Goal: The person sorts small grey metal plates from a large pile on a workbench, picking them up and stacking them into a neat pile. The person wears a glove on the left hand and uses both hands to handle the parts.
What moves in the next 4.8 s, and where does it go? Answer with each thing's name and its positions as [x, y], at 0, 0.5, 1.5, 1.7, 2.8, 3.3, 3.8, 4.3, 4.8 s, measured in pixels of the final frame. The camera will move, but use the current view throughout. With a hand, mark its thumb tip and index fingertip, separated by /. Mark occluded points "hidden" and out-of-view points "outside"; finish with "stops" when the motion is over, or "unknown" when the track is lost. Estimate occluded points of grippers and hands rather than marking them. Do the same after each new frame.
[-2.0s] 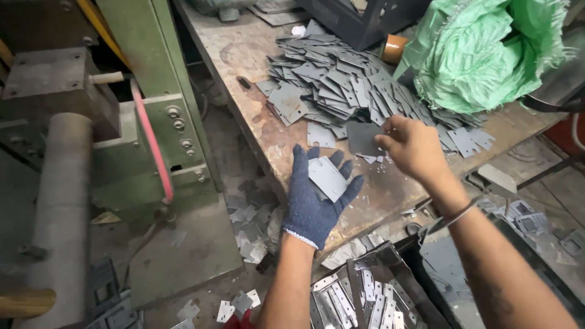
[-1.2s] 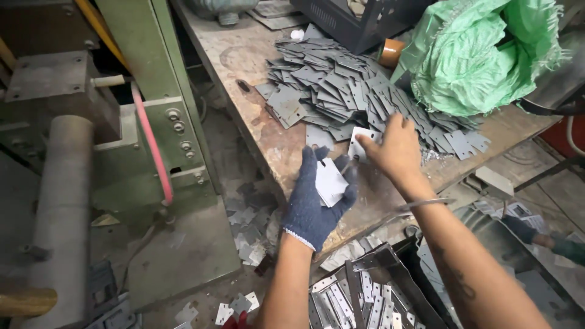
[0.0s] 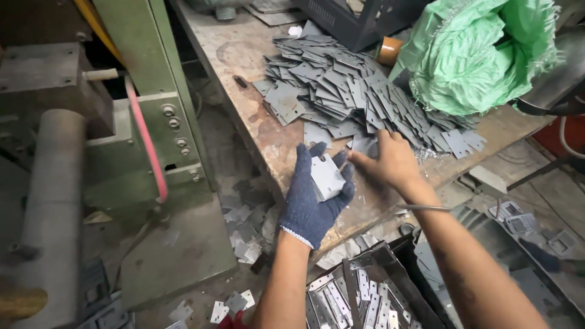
stack of grey metal plates: [326, 177] [327, 179] [324, 187] [326, 178] [320, 169] [328, 180] [326, 178] [325, 171] [321, 157]
grey metal plate: [364, 146] [362, 149] [325, 181] [327, 175] hidden hidden hidden hidden hidden
grey metal plate: hidden hidden hidden [365, 195] [347, 157] [329, 180] [330, 177] hidden hidden
left hand: [299, 149]/[322, 147] [301, 150]/[324, 150] [301, 150]/[336, 145] [299, 148]/[320, 148] [309, 154]/[313, 138] [305, 150]/[334, 141] [311, 154]/[340, 148] [293, 147]/[316, 140] [299, 131]/[310, 139]
right hand: [351, 156]/[380, 135] [347, 153]/[378, 141] [331, 172]/[322, 161] [346, 160]/[345, 138] [366, 159]/[366, 155] [332, 210]/[322, 134] [323, 212]/[314, 128] [353, 153]/[353, 139] [370, 152]/[378, 145]

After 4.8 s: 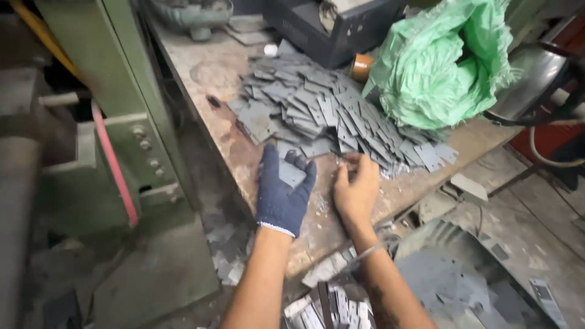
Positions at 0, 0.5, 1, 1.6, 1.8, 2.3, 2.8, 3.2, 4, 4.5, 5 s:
stack of grey metal plates: [292, 174] [289, 164] [281, 169] [280, 188] [283, 188] [292, 192] [293, 191] [285, 191] [281, 189] [277, 199] [287, 191]
grey metal plate: hidden hidden hidden [323, 191] [333, 170] [292, 189] hidden hidden hidden hidden hidden
grey metal plate: hidden hidden hidden hidden hidden [305, 162] [298, 181] [285, 187] hidden hidden hidden
grey metal plate: hidden hidden hidden hidden hidden hidden hidden [310, 159] [318, 150] [277, 194] [288, 189]
left hand: [269, 149]/[280, 156] [279, 140]/[282, 144] [270, 148]/[268, 150] [265, 165]/[267, 165] [268, 165]/[271, 164] [267, 164]/[284, 162] [272, 168]/[298, 161] [257, 167]/[278, 159] [250, 166]/[274, 159] [246, 165]/[285, 154] [262, 166]/[289, 167]
right hand: [343, 166]/[350, 159] [302, 137]/[319, 91] [327, 133]/[319, 108] [330, 198]/[325, 186] [342, 166]/[344, 162] [330, 169]/[324, 170] [295, 208]/[287, 145] [299, 181]/[294, 121] [323, 147]/[316, 136] [290, 195]/[284, 197] [323, 180]/[327, 154]

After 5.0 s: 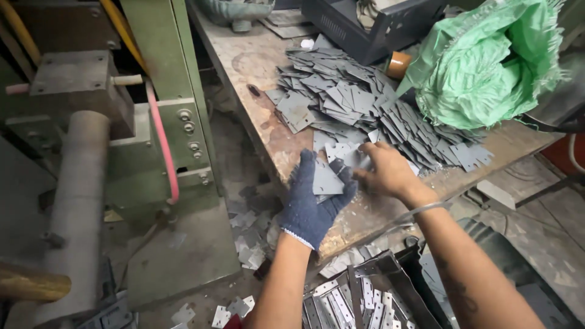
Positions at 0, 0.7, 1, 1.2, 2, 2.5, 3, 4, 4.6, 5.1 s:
grey metal plate: [357, 159] [344, 156] [325, 172] hidden hidden hidden hidden hidden hidden hidden
grey metal plate: hidden hidden [349, 146] [342, 146] [321, 175] hidden hidden hidden hidden hidden
grey metal plate: hidden hidden hidden hidden [378, 178] [371, 148] [327, 178] hidden hidden hidden
grey metal plate: hidden hidden hidden hidden [352, 158] [352, 158] [351, 161] [348, 166] [325, 177] [322, 177]
left hand: [304, 155]/[328, 158] [298, 155]/[319, 148] [320, 172]/[312, 149] [311, 163]/[306, 147] [304, 158]/[307, 153] [304, 156]/[309, 155] [305, 156]/[317, 147] [299, 160]/[312, 158] [303, 156]/[316, 148] [295, 154]/[316, 149]
right hand: [356, 174]/[361, 150] [340, 146]/[348, 139] [351, 159]/[360, 147] [348, 147]/[358, 135] [378, 199]/[373, 163] [376, 142]/[379, 144] [340, 142]/[331, 144] [347, 177]/[358, 165] [340, 168]/[333, 163] [332, 137]/[334, 130]

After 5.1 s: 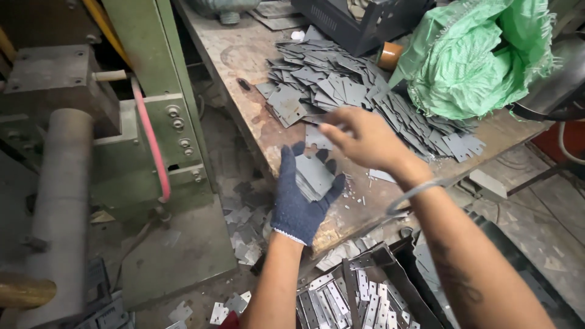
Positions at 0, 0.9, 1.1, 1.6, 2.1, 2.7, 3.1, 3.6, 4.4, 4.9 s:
grey metal plate: [381, 175] [375, 159] [326, 160] [321, 166] hidden hidden hidden hidden hidden hidden
grey metal plate: hidden hidden hidden hidden hidden hidden hidden [332, 146] [309, 171] hidden
left hand: [285, 151]/[306, 145] [305, 156]/[304, 149] [299, 153]/[319, 144] [313, 165]/[303, 150] [306, 160]/[297, 146] [305, 158]/[297, 145] [305, 158]/[296, 144] [305, 151]/[308, 140] [277, 152]/[299, 150] [282, 153]/[300, 153]
right hand: [322, 132]/[324, 125] [380, 154]/[391, 153] [358, 146]/[358, 149] [335, 143]/[350, 134] [345, 150]/[343, 139] [347, 144]/[338, 129] [343, 142]/[341, 132] [351, 147]/[348, 156] [361, 162]/[354, 176] [355, 162]/[355, 178]

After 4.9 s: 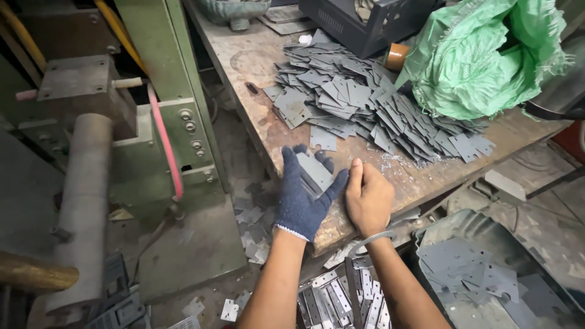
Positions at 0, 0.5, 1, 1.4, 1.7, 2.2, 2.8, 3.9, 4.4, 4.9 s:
stack of grey metal plates: [314, 174] [309, 171] [315, 181] [318, 174] [324, 164] [323, 154] [321, 154] [322, 177] stops
grey metal plate: hidden hidden hidden hidden hidden hidden hidden [368, 171] [372, 173] [390, 158]
left hand: [286, 152]/[303, 152] [300, 153]/[308, 149] [282, 151]/[307, 161] [296, 150]/[310, 151] [305, 142]/[315, 144] [303, 137]/[311, 129] [303, 135]/[309, 131] [302, 155]/[314, 155] stops
right hand: [357, 161]/[357, 177] [356, 162]/[357, 179] [357, 162]/[354, 176] [361, 162]/[358, 179] [374, 164]/[362, 175] [369, 154]/[365, 162] [352, 103]/[352, 97] [376, 165]/[387, 152] [374, 177]/[380, 155] [406, 145]/[397, 140]

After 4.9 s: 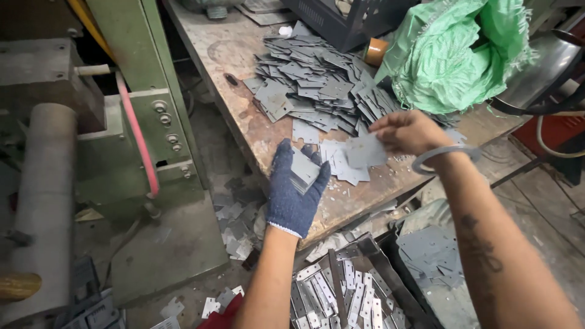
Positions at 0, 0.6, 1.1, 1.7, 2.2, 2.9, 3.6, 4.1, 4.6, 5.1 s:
grey metal plate: [366, 151] [337, 142] [363, 147] [301, 167] [302, 170] hidden hidden hidden hidden hidden
grey metal plate: hidden hidden hidden hidden [349, 156] [306, 153] [308, 164] hidden hidden hidden
grey metal plate: hidden hidden hidden hidden hidden hidden [363, 147] [307, 169] [301, 168] hidden
grey metal plate: hidden hidden hidden hidden hidden hidden hidden hidden [346, 145] [303, 171]
left hand: [284, 149]/[290, 145] [280, 150]/[291, 150] [282, 149]/[291, 149] [277, 146]/[305, 142] [295, 150]/[293, 148] [293, 150]/[302, 143] [288, 148]/[293, 139] [281, 148]/[296, 141] [271, 149]/[290, 147] [285, 149]/[293, 147]
right hand: [381, 138]/[372, 133] [351, 127]/[340, 119] [381, 136]/[362, 121] [314, 165]/[291, 150] [339, 170]/[356, 142] [313, 151]/[320, 156] [355, 159]/[364, 152] [309, 155]/[311, 143] [349, 144]/[360, 146] [329, 153]/[333, 142]

